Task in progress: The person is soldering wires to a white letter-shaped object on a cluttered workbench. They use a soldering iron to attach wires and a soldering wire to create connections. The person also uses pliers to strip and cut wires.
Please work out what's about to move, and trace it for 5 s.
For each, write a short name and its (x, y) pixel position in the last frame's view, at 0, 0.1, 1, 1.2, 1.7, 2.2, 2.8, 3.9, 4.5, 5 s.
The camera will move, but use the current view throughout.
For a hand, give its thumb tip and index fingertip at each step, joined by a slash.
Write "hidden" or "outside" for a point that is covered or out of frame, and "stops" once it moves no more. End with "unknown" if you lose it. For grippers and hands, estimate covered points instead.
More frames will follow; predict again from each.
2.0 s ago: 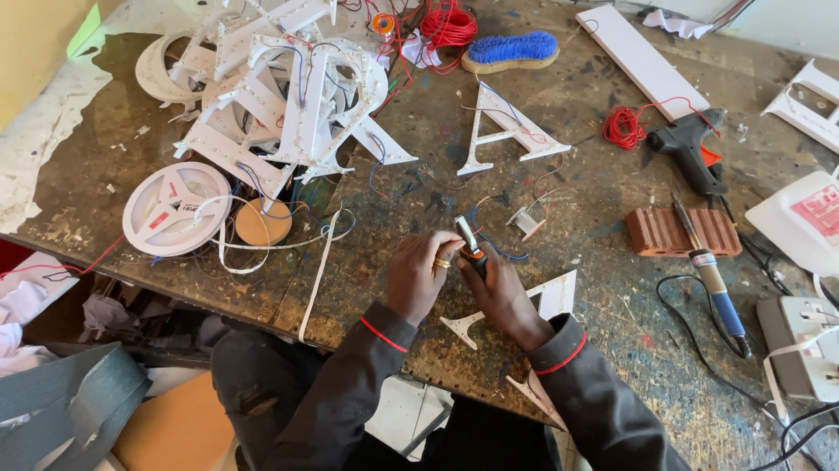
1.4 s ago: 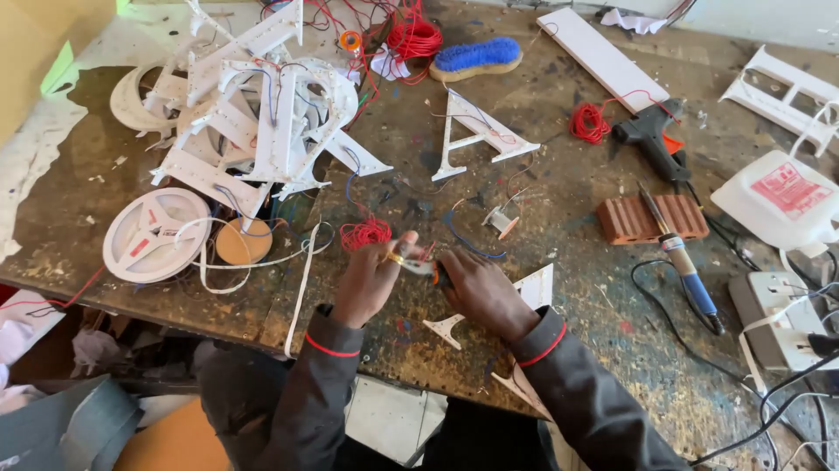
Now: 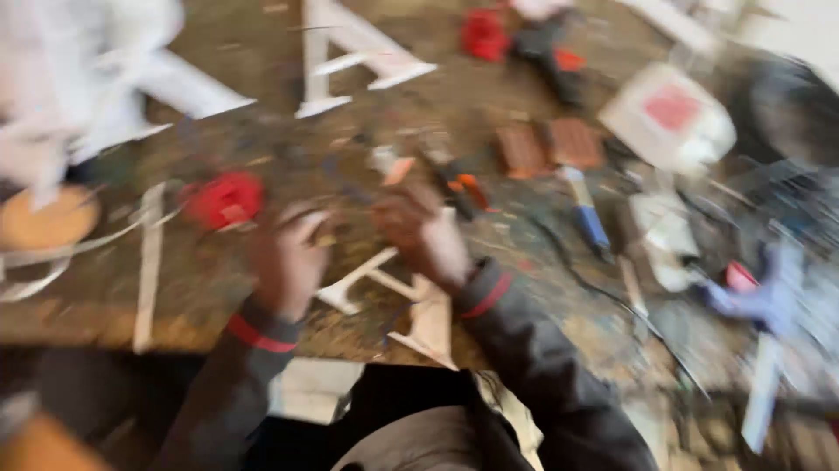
left hand: (338, 216)/(335, 211) (348, 217)/(344, 209) (362, 239)/(366, 232) (363, 251)/(367, 244) (345, 270)/(341, 276) (347, 221)/(348, 217) (357, 221)/(359, 215) (318, 233)/(320, 228) (334, 229)/(333, 223) (357, 243)/(356, 240)
right hand: (382, 218)/(380, 216) (378, 219)/(372, 211) (369, 227)/(369, 233) (373, 230)/(378, 239) (438, 187)/(437, 193) (373, 242)/(373, 231) (378, 234)/(373, 233) (410, 204)/(420, 215) (402, 219)/(413, 225) (381, 237)/(379, 228)

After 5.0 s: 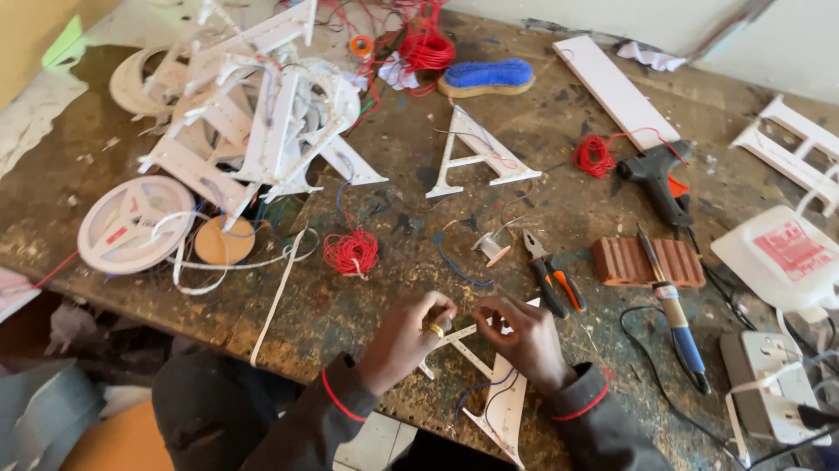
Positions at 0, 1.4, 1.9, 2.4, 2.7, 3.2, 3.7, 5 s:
left hand: (452, 317)/(451, 314) (455, 349)/(467, 329) (440, 305)/(446, 300) (451, 318)/(458, 314) (448, 321)/(454, 315) (439, 315)/(448, 306) (444, 317)/(454, 312) (472, 391)/(470, 386)
right hand: (475, 315)/(476, 307) (490, 322)/(491, 332) (463, 326)/(469, 323) (468, 334)/(462, 323) (465, 336)/(460, 327) (466, 329)/(464, 315) (466, 335)/(468, 325) (524, 419)/(529, 410)

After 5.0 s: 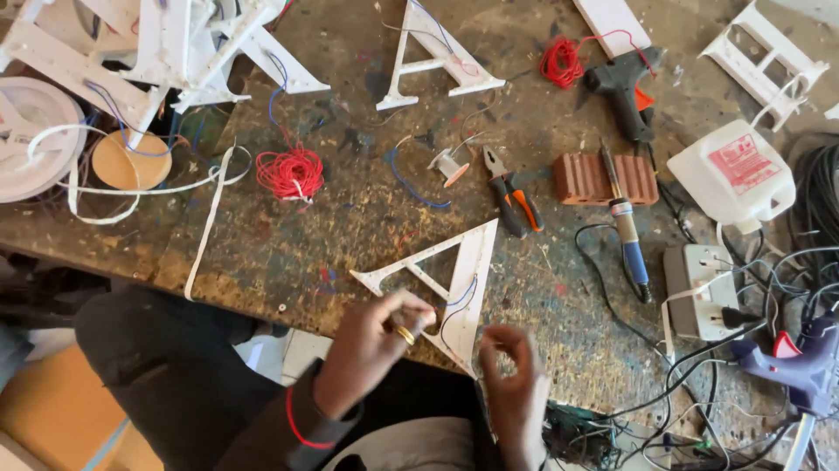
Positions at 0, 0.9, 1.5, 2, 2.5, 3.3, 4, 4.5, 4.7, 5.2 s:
white letter A with wires: (448, 280) (420, 276) (422, 272) (427, 265) (423, 257) stops
blue-handled soldering iron: (624, 221) (624, 221) (616, 209) (551, 244) (552, 266) (543, 278) (543, 279) (543, 278) (546, 273) (547, 271)
left hand: (431, 321)/(429, 316) (431, 342)/(429, 337) (420, 323)/(424, 320) (429, 310)/(425, 312) (421, 304)/(421, 308) (427, 300)/(424, 304) (423, 309)/(426, 308) (425, 307)/(425, 307) (424, 311)/(424, 311) (427, 302)/(422, 305)
right hand: (483, 343)/(488, 334) (619, 252)/(615, 247) (647, 217)/(610, 202) (555, 222)/(545, 240) (566, 251)/(554, 271) (552, 264)/(550, 279) (551, 264)/(550, 281) (553, 264)/(550, 281) (559, 256)/(557, 278) (561, 253)/(556, 278)

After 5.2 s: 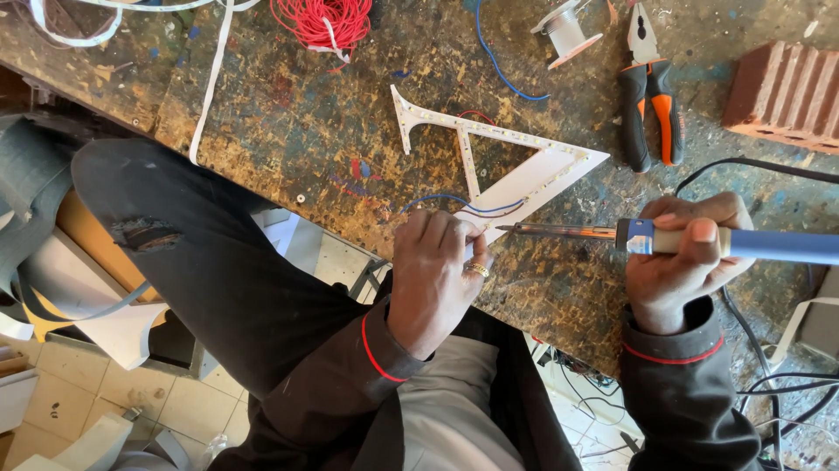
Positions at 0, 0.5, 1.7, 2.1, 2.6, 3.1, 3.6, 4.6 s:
white letter A with wires: (489, 177) (488, 177) (489, 176) (489, 179) (489, 176) (489, 184) (490, 186) (495, 197)
blue-handled soldering iron: (669, 241) (665, 238) (663, 236) (728, 216) (749, 192) (737, 195) (730, 198) (727, 198)
short piece of thin red wire: (485, 218) (484, 219) (485, 218) (488, 219) (492, 216) (489, 222) (484, 239) (484, 239)
left hand: (476, 236)/(468, 241) (474, 237)/(470, 241) (477, 234)/(469, 240) (476, 234)/(470, 244) (479, 231)/(470, 241) (451, 252)/(467, 239) (454, 221)/(450, 226) (498, 289)/(493, 243)
right hand: (708, 220)/(673, 248) (700, 219)/(669, 247) (699, 218)/(667, 244) (785, 194)/(726, 213) (803, 164)/(748, 184) (780, 165)/(739, 188) (768, 170)/(727, 191) (764, 173)/(722, 194)

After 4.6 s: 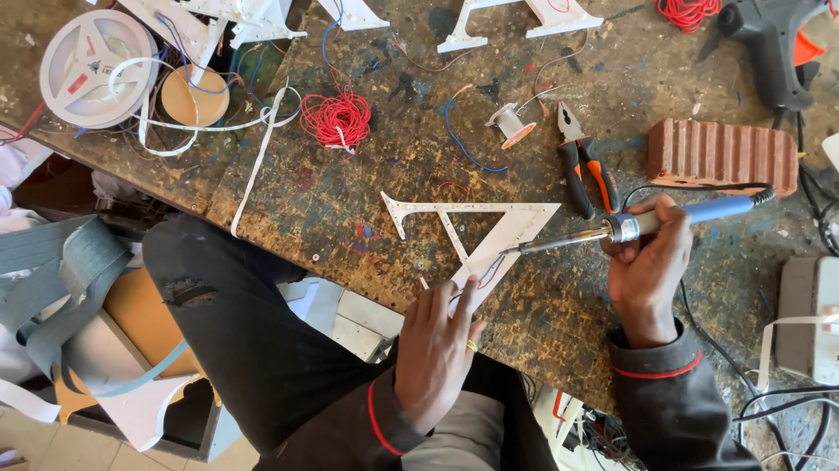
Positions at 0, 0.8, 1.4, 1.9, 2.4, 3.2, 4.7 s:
blue-handled soldering iron: (642, 224) (645, 222) (662, 221) (689, 214) (643, 228) (589, 210) (578, 218)
solder spool with orange label: (510, 124) (510, 124) (510, 124) (462, 130) (406, 138) (419, 149) (419, 149)
left hand: (480, 320)/(469, 277) (459, 297)/(479, 279) (474, 318)/(478, 298) (589, 114)/(594, 97) (435, 155)/(445, 160) (440, 248)/(433, 252) (445, 247)/(433, 251)
right hand: (664, 202)/(637, 220) (667, 201)/(641, 219) (687, 197)/(661, 215) (712, 195)/(687, 208) (663, 203)/(639, 220) (607, 180)/(601, 213) (592, 187)/(583, 224)

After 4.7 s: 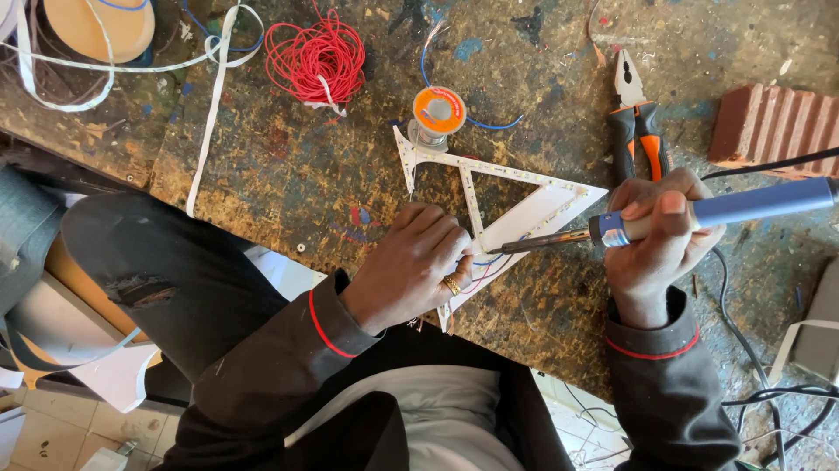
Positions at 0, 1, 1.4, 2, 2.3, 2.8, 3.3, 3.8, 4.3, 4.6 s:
right hand: (673, 195)/(643, 229) (684, 199)/(652, 229) (683, 199)/(649, 230) (681, 203)/(650, 232) (685, 202)/(658, 232) (673, 204)/(643, 235) (671, 203)/(641, 233) (687, 206)/(661, 233) (672, 205)/(644, 237) (668, 205)/(642, 232)

